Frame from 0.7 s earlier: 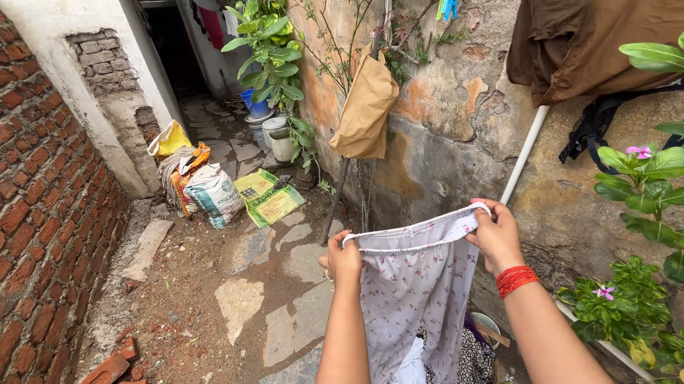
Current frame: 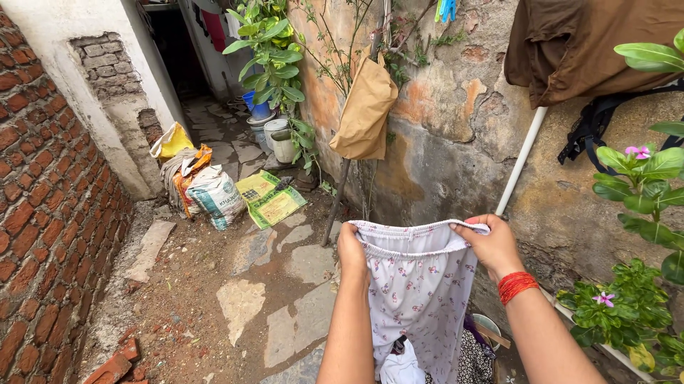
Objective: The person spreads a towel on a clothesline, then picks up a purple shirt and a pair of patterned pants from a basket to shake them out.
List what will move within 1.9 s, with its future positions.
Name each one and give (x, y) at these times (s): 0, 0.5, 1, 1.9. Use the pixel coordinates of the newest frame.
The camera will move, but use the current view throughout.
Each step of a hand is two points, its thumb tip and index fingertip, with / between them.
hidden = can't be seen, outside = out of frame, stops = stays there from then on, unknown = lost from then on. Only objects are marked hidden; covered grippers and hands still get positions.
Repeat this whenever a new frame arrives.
left hand: (351, 226)/(363, 227) (380, 245)/(382, 240) (412, 246)/(410, 241) (416, 233)/(413, 226)
right hand: (453, 228)/(464, 223) (441, 210)/(450, 207) (444, 209)/(433, 204) (429, 238)/(430, 213)

